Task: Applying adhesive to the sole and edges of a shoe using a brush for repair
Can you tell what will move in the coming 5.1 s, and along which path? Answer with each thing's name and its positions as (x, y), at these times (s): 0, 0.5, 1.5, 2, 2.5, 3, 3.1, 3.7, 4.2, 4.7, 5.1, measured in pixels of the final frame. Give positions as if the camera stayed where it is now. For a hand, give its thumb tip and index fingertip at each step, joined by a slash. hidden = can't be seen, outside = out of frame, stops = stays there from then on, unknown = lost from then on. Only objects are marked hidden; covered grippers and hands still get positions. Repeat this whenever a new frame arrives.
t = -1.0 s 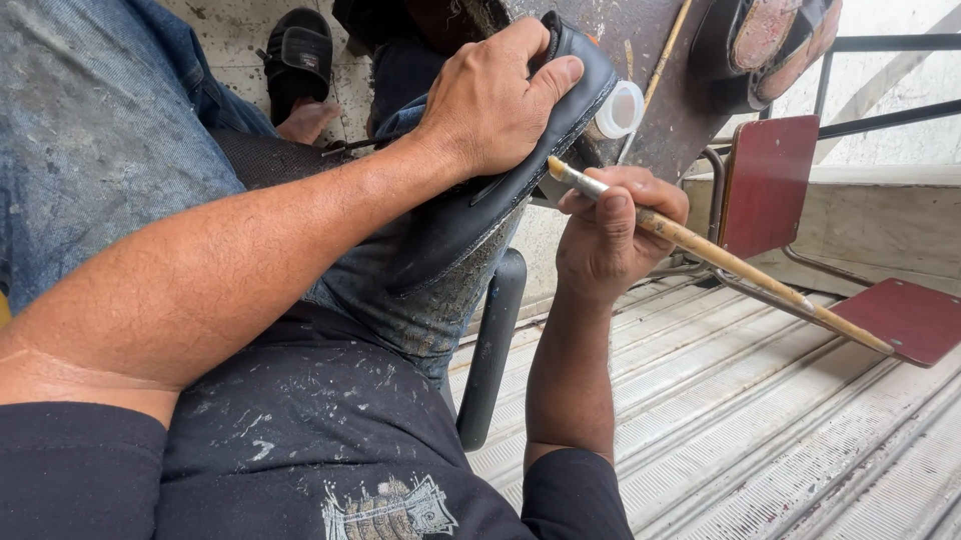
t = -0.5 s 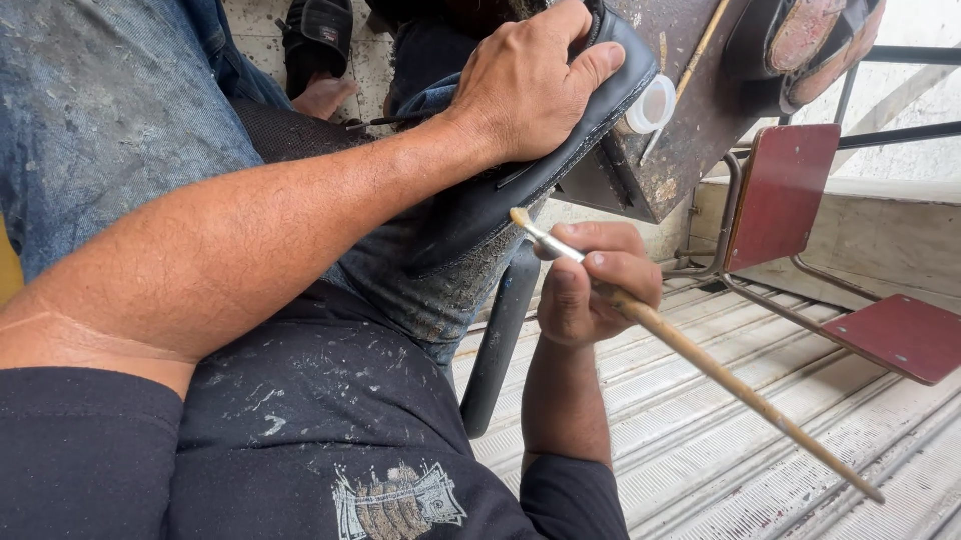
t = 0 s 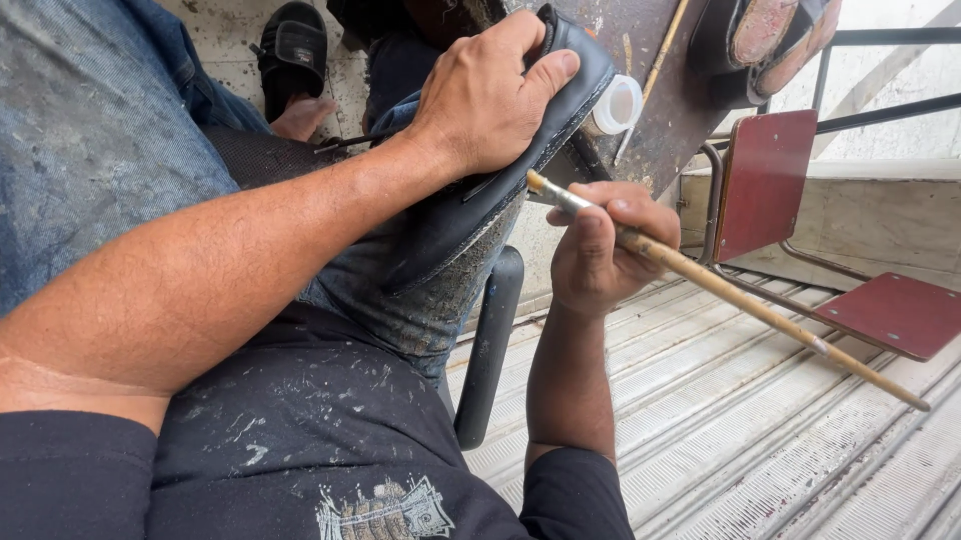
left hand: (569, 56)/(530, 72) (570, 60)/(532, 76) (534, 42)/(500, 72) (530, 42)/(515, 58) (537, 56)/(509, 77) (549, 51)/(507, 74) (549, 49)/(507, 73) (523, 24)/(485, 56) (560, 46)/(535, 57) (569, 44)/(518, 64) (568, 48)/(518, 63)
right hand: (599, 213)/(621, 209) (677, 105)/(697, 109) (627, 142)/(636, 147) (631, 129)/(637, 141) (679, 79)/(694, 89) (618, 152)/(640, 150) (543, 233)/(561, 233) (651, 111)/(665, 109) (677, 120)/(696, 114) (692, 240)/(661, 224) (580, 243)/(609, 230)

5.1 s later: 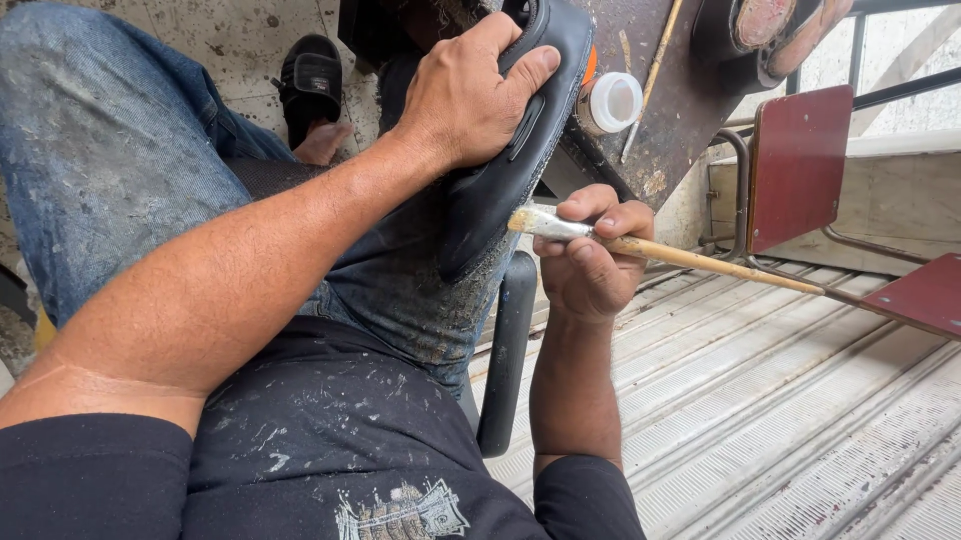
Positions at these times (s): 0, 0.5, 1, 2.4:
right hand: (578, 244)/(606, 229) (642, 151)/(660, 152) (600, 224)/(622, 218) (654, 92)/(667, 105)

